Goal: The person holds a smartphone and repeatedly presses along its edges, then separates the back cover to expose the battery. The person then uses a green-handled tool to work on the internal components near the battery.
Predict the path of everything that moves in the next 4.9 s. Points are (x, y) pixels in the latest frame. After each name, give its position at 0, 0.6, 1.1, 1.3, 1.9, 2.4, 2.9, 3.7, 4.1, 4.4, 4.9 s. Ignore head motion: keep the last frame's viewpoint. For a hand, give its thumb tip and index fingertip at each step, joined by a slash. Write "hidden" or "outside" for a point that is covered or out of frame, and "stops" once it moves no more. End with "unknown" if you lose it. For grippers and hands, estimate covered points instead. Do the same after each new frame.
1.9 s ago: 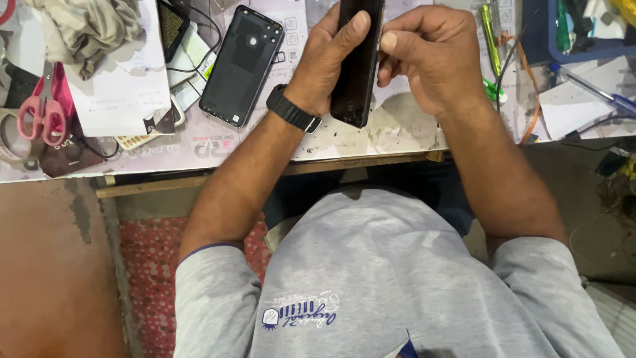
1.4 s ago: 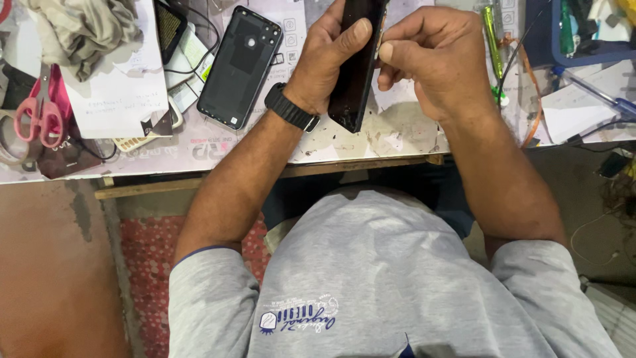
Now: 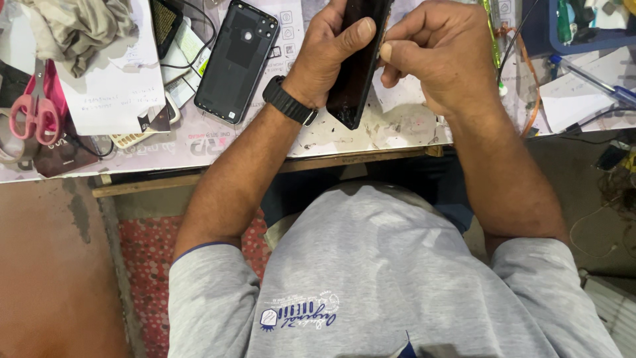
left hand: (365, 31)/(377, 16) (366, 33)/(383, 10) (369, 37)/(388, 14) (372, 38)/(388, 8) (372, 35)/(383, 20) (374, 34)/(384, 24) stops
right hand: (386, 43)/(389, 39) (385, 47)/(388, 45) (389, 48)/(392, 45) (392, 50)/(393, 46) (391, 48)/(398, 45) (392, 46)/(397, 44) (393, 46)/(396, 44) (394, 46)/(397, 44) stops

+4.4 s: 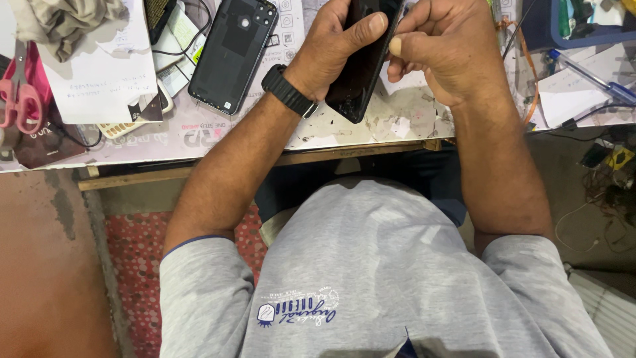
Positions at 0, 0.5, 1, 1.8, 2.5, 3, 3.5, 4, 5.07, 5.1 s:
left hand: (376, 24)/(384, 17) (378, 26)/(383, 14) (380, 24)/(383, 13) (381, 24)/(383, 16) (383, 24)/(384, 21) (383, 25)/(384, 20) (382, 24)/(383, 24) (383, 18)/(383, 23) outside/(377, 16) outside/(377, 16)
right hand: (395, 38)/(399, 35) (396, 38)/(400, 34) (399, 36)/(401, 34) (398, 35)/(400, 35) (398, 35)/(401, 32) (399, 34)/(402, 33) (399, 35)/(401, 33) (401, 31)/(400, 28) (377, 64)/(380, 32) (377, 64)/(380, 32)

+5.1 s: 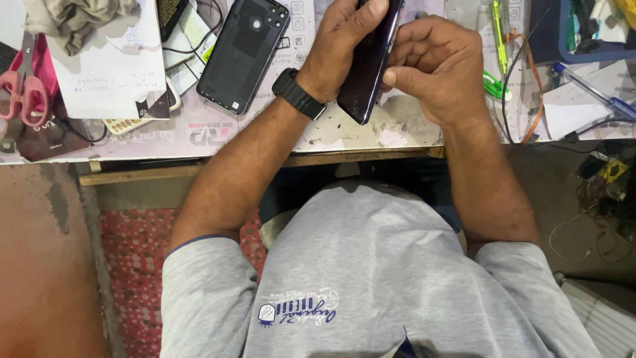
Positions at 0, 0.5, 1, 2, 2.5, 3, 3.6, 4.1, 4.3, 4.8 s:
black smartphone with exposed battery: (371, 54) (374, 55) (375, 54) (380, 39) (381, 38) (380, 39) (348, 36) (336, 25) (345, 29) (352, 42)
left hand: (377, 3)/(387, 22) (380, 10)/(388, 20) (381, 8)/(391, 16) outside unknown
right hand: (386, 70)/(391, 39) (391, 72)/(394, 43) (393, 72)/(397, 45) (403, 55)/(405, 30) (407, 52)/(407, 28) (407, 49)/(406, 31) (417, 90)/(396, 36) (480, 313)/(416, 300) (493, 306)/(457, 308) (497, 320)/(451, 309)

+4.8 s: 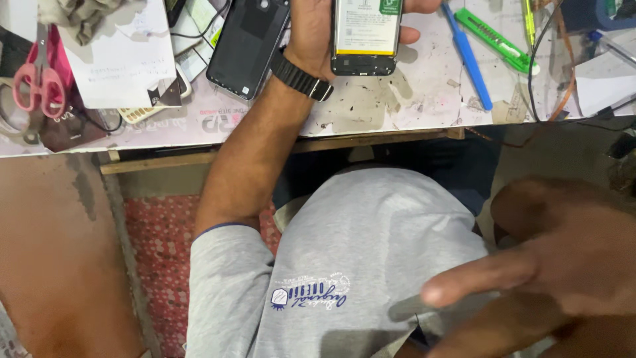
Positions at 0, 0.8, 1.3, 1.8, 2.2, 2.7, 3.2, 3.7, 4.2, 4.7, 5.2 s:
black smartphone with exposed battery: (367, 16) (383, 26) (405, 9) (413, 7) (414, 5) (417, 4) (417, 3) (416, 6) (409, 5) (374, 50) (379, 45)
left hand: outside outside/(375, 5) outside (401, 10)/outside outside outside outside outside outside (367, 33)/(358, 25) (375, 41)/(351, 30)
right hand: (514, 305)/(466, 293) (403, 47)/(404, 29) (421, 42)/(427, 20) (423, 38)/(433, 23) (428, 35)/(436, 23) (429, 35)/(439, 25) (431, 33)/(439, 25) (430, 34)/(437, 27) (428, 31)/(436, 18) (458, 17)/(470, 16) (453, 18)/(467, 11)

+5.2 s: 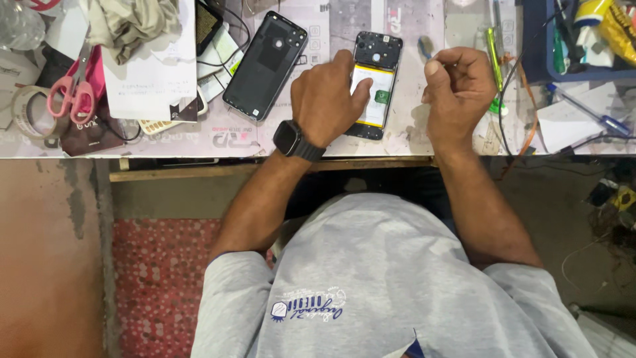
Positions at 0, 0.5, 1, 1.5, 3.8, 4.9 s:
yellow-green screwdriver: (494, 60) (494, 60) (494, 60) (494, 60) (494, 60) (426, 104)
left hand: (369, 83)/(349, 72) (359, 111)/(348, 103) (358, 108)/(348, 99) (355, 108)/(345, 98) (377, 65)/(382, 64) (357, 106)/(374, 58)
right hand: (434, 68)/(445, 64) (436, 198)/(438, 191) (438, 179)/(436, 169) (462, 155)/(461, 142) (353, 150)/(365, 133) (425, 90)/(426, 99)

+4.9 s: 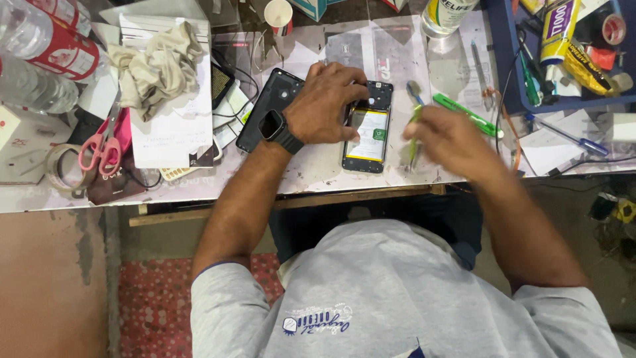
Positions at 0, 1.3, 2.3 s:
yellow-green screwdriver: (414, 136) (409, 72) (404, 69)
left hand: (354, 141)/(365, 100) (350, 144)/(354, 84) (350, 147)/(356, 85)
right hand: (412, 124)/(415, 131) (444, 79)/(465, 63) (429, 94)/(459, 69)

